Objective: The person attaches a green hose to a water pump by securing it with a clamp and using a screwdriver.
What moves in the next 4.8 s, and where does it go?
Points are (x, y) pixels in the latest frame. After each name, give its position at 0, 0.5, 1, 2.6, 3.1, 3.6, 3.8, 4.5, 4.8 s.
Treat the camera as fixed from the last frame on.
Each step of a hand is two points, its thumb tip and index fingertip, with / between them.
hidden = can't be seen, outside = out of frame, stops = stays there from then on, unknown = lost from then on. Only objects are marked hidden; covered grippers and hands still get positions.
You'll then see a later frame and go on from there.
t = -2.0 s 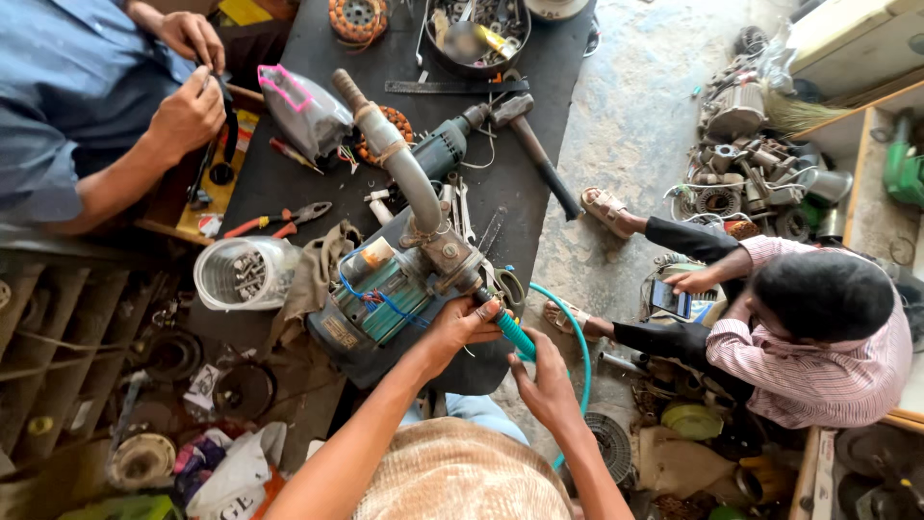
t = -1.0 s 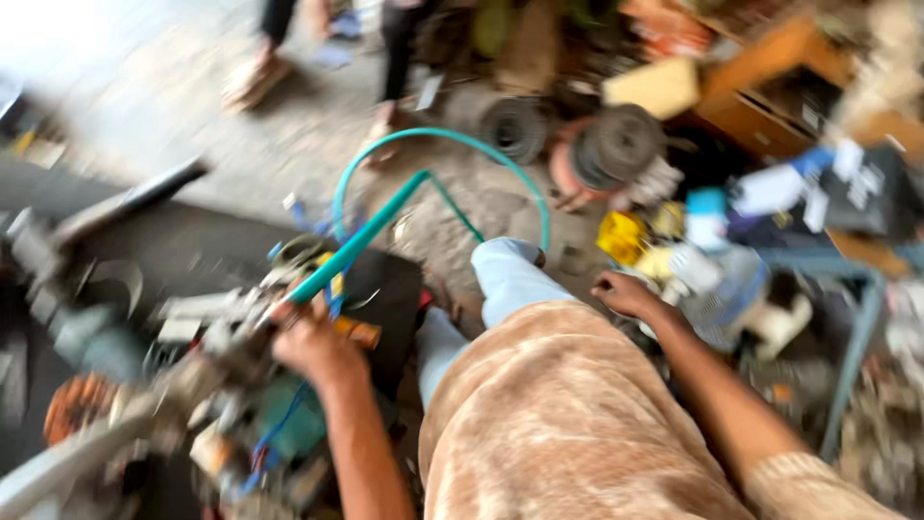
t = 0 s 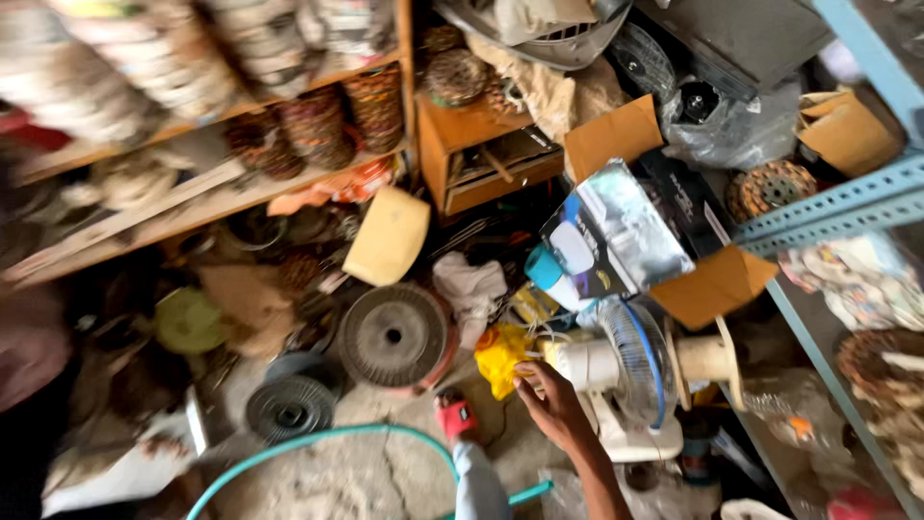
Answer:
green hose: (339, 432) (339, 432) (339, 432) (339, 432) (339, 432) outside outside outside outside
left hand: (347, 391)/(345, 373) (441, 183)/(460, 159) (427, 220)/(439, 199) (522, 500)/(509, 475) outside outside outside outside outside
right hand: (515, 380)/(517, 367) (482, 223)/(482, 214) (459, 144)/(465, 140) (540, 456)/(526, 452) outside outside outside outside outside

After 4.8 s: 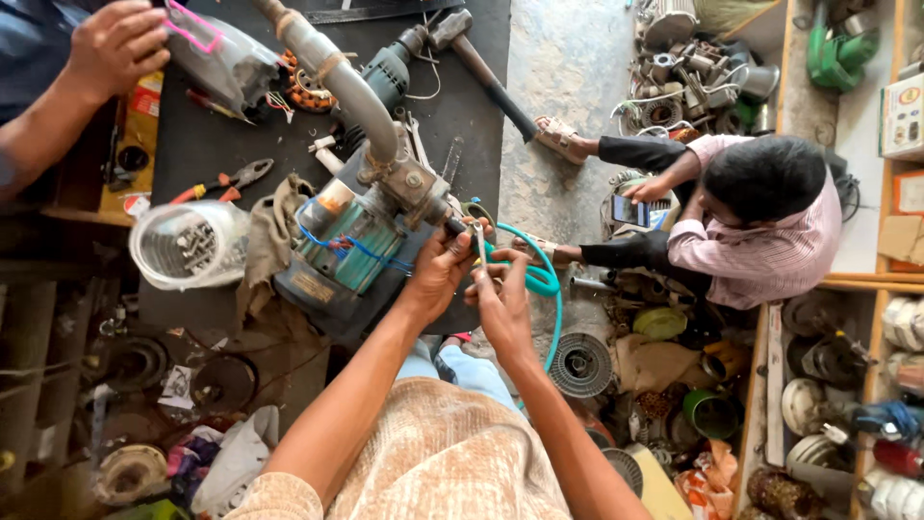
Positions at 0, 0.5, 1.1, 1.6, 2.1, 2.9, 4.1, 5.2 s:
green hose: (543, 286) (530, 277) (536, 285) (539, 354) (523, 274) (506, 279) (492, 286) (496, 289)
small steel spanner: (481, 246) (479, 269) hidden hidden (447, 174) (436, 171) (442, 200) hidden
left hand: (465, 236)/(477, 223) (457, 225)/(468, 212) (455, 241)/(469, 223) (479, 234)/(478, 214) (461, 222)/(467, 223) (457, 222)/(459, 228) (469, 219)/(463, 226) (461, 226)/(449, 223)
right hand: (482, 275)/(492, 261) (492, 348)/(466, 325) (370, 228)/(387, 213) (386, 163)/(396, 148) (410, 129)/(415, 132) (408, 126)/(396, 127) (421, 158)/(417, 153) (468, 178)/(500, 180)

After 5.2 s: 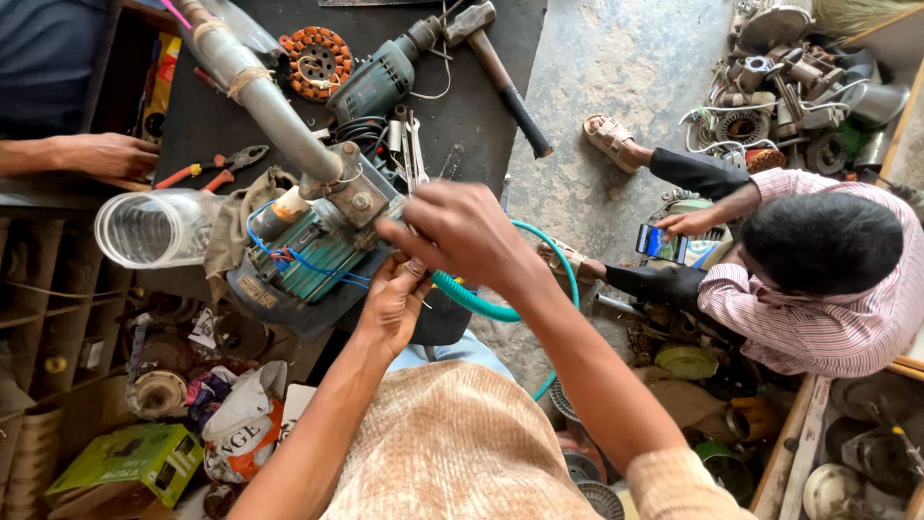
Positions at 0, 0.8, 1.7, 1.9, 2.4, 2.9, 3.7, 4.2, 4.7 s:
green hose: (494, 311) (481, 311) (538, 249) (486, 315) stops
small steel spanner: hidden (422, 218) (422, 269) (423, 249) (424, 216) (475, 270) hidden hidden hidden
left hand: (421, 262)/(413, 254) (416, 258)/(416, 252) (419, 272)/(421, 261) (419, 266)/(421, 254) (420, 265)/(422, 255) (418, 264)/(418, 246) (406, 264)/(419, 263) (412, 264)/(427, 275) (402, 258)/(421, 265)
right hand: (385, 235)/(432, 236) (388, 158)/(401, 181) (400, 287)/(450, 286) (331, 205)/(366, 195) (381, 148)/(390, 168) (495, 275)/(509, 294) (328, 197)/(359, 189) (365, 200)/(388, 189) (347, 195)/(372, 183)

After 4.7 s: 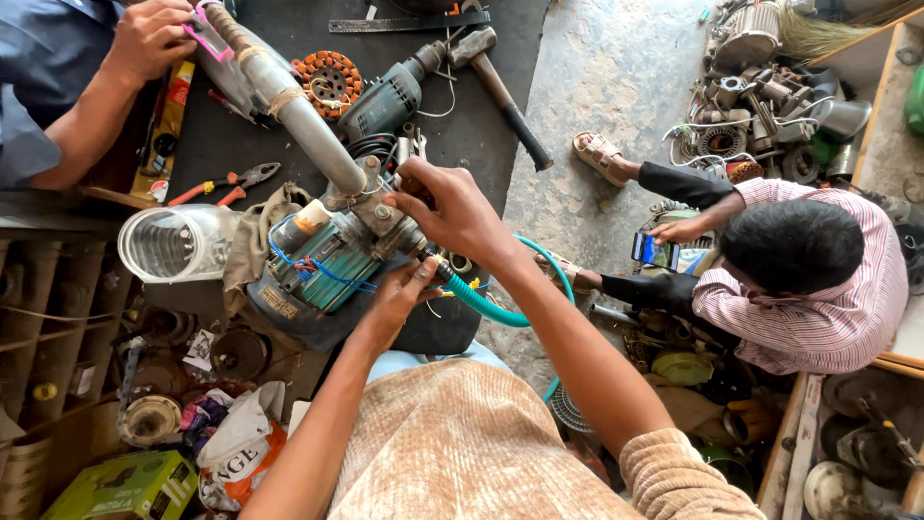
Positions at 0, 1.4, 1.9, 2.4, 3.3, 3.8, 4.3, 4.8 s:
green hose: (507, 316) (486, 309) (509, 311) (542, 252) (489, 306) (508, 318) stops
small steel spanner: hidden (428, 236) (464, 254) (460, 250) (431, 231) (458, 257) (493, 278) (434, 278)
right hand: (386, 197)/(407, 186) (390, 175)/(387, 169) (482, 244)/(493, 263) (454, 279)/(496, 290) (392, 163)/(395, 179) (469, 240)/(478, 251) (521, 304)/(528, 298) (430, 263)/(426, 248)

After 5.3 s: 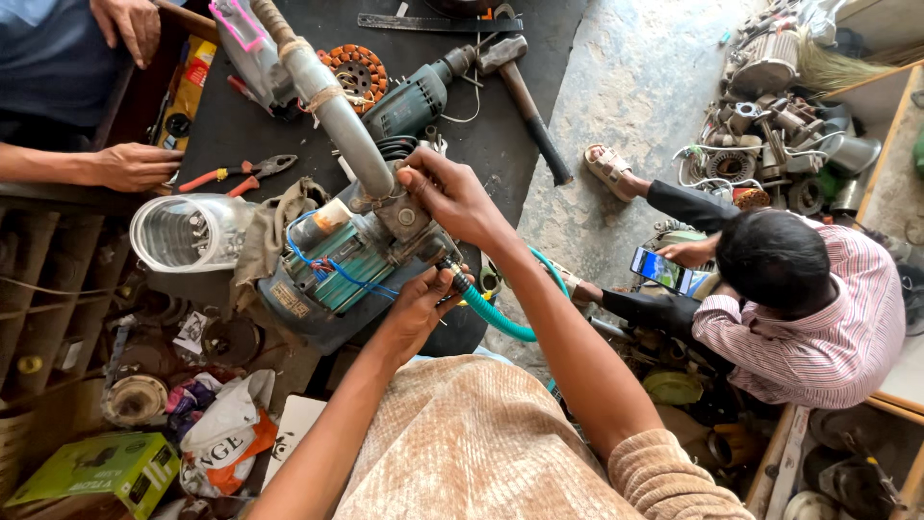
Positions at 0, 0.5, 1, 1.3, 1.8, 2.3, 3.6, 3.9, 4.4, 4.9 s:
small steel spanner: hidden hidden hidden (427, 151) (540, 209) (487, 265) (477, 262) (489, 286) (432, 230) (429, 222)
left hand: (445, 273)/(465, 275) (446, 269)/(460, 271) (443, 269)/(455, 272) (446, 264)/(458, 260) (435, 268)/(446, 264) (444, 262)/(450, 265) (445, 263)/(453, 272) (451, 263)/(457, 267) (455, 265)/(460, 265) (432, 263)/(447, 265)
right hand: (401, 175)/(404, 176) (405, 186)/(407, 169) (425, 197)/(413, 181) (428, 189)/(418, 175) (586, 266)/(587, 244) (511, 282)/(504, 265) (493, 290)/(481, 264) (509, 317)/(501, 284) (427, 217)/(430, 206) (428, 209)/(425, 201)

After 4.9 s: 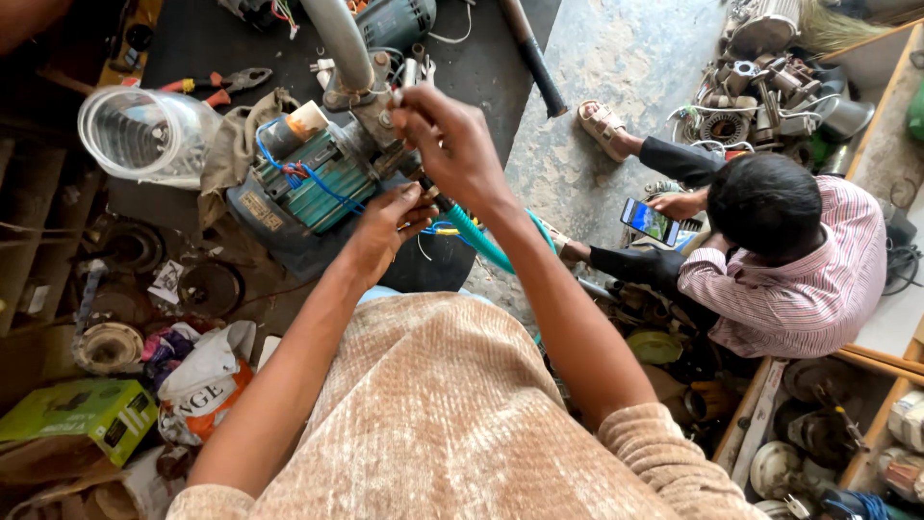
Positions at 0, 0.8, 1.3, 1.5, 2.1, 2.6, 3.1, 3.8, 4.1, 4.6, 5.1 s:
small steel spanner: (406, 127) (400, 111) (452, 79) (477, 125) (543, 236) (477, 202) (456, 187) (452, 183) (451, 187) (478, 207) hidden
left hand: (412, 189)/(428, 194) (426, 190)/(434, 199) (420, 190)/(429, 202) (425, 189)/(433, 194) (409, 194)/(389, 225) (432, 189)/(428, 197) (421, 184)/(431, 199) (421, 186)/(434, 197) stops
right hand: (405, 110)/(402, 102) (407, 98)/(405, 97) (461, 81)/(463, 78) (472, 137)/(472, 123) (592, 266)/(591, 252) (509, 239)/(498, 210) (482, 212)/(474, 195) (468, 196)/(456, 184) (465, 201)/(453, 188) (496, 236)/(490, 204) (430, 166)/(417, 149)

